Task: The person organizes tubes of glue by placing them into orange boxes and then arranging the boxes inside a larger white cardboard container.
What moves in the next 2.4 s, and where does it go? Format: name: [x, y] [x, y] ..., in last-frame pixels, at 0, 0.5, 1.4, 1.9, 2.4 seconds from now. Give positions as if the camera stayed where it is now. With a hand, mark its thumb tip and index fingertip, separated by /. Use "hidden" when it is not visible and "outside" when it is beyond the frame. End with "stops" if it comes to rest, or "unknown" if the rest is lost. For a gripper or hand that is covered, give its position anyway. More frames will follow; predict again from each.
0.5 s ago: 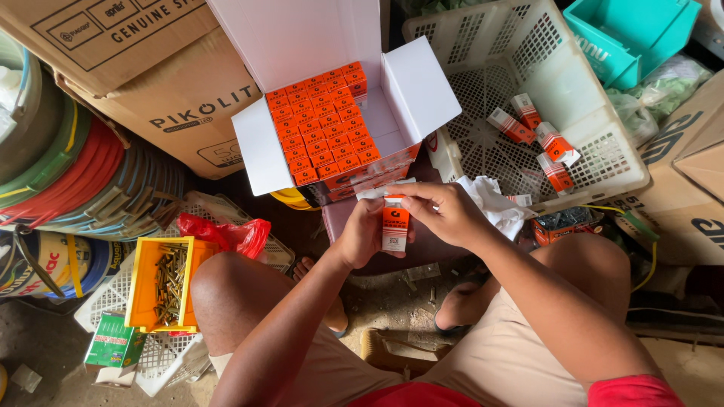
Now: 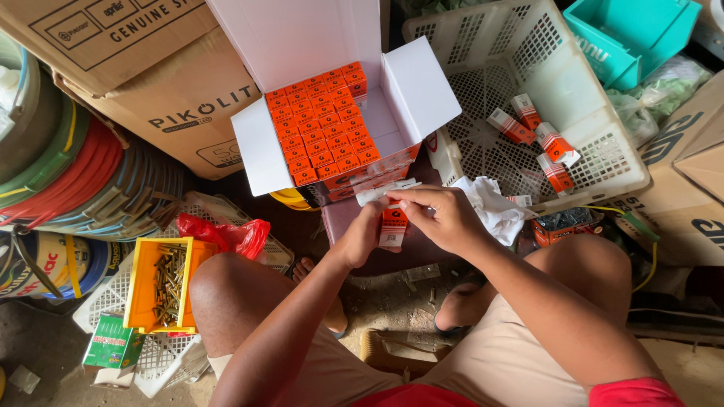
small orange glue box: [393, 228] [393, 222] [394, 99] [366, 91] [361, 90]
left hand: [385, 197]/[408, 212] [384, 194]/[405, 198] [357, 172]/[342, 149] [360, 185]/[339, 149] [361, 183]/[340, 149]
right hand: [403, 202]/[390, 195] [402, 202]/[386, 192] [404, 107]/[403, 84] [369, 96]/[370, 82] [371, 100]/[368, 71]

